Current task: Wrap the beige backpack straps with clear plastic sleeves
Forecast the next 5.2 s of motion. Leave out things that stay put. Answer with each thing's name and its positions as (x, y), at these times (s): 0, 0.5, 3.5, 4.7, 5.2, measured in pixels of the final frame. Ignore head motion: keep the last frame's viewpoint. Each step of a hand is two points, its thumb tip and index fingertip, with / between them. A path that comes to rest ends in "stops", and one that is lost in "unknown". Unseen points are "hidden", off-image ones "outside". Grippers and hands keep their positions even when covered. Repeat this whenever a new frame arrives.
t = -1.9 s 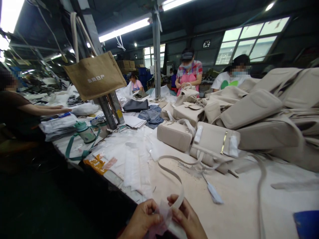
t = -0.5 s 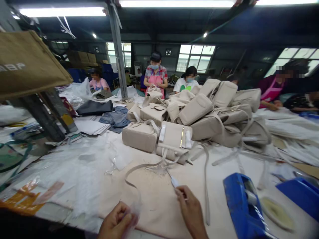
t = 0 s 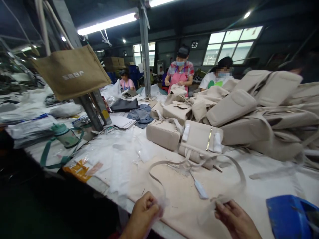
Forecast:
clear plastic sleeve: (160, 206) (158, 206) outside (138, 234) (151, 216)
left hand: (163, 206)/(155, 209) (160, 209)/(154, 210) (130, 230)/outside (136, 224)/(138, 233) unknown
right hand: (220, 203)/(216, 198) (184, 194)/(184, 189) (168, 187)/(160, 199) (166, 190)/(160, 195) (164, 187)/(158, 193)

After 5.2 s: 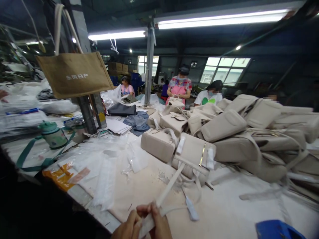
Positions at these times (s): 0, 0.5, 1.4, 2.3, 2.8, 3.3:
clear plastic sleeve: (136, 238) (148, 222) (158, 207) (173, 190) (174, 188) (174, 196)
right hand: (155, 203)/(147, 210) (164, 201)/(158, 211) (168, 191)/(166, 190) (181, 178)/(171, 179) (182, 190)/(183, 186) (185, 191)/(183, 192)

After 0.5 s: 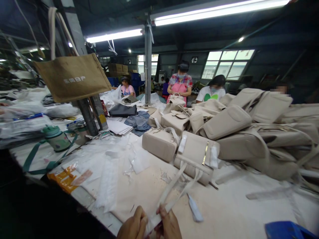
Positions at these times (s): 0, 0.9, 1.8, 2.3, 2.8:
clear plastic sleeve: (150, 224) (159, 209) (175, 191) (175, 189) (176, 197)
right hand: (165, 203)/(160, 213) (170, 193)/(167, 191) (182, 179)/(173, 180) (184, 191)/(185, 187) (188, 192)/(186, 193)

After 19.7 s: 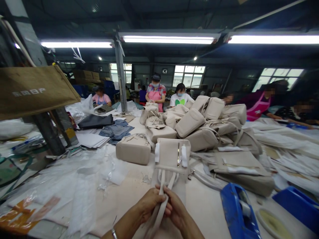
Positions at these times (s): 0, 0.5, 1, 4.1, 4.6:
beige backpack with straps: (171, 169) (173, 169) (174, 167) (146, 168) (146, 168)
clear plastic sleeve: hidden hidden hidden (76, 219) outside
right hand: (164, 183)/(159, 189) (173, 157)/(171, 159) (169, 193)/(168, 190) (87, 217)/(88, 225) outside

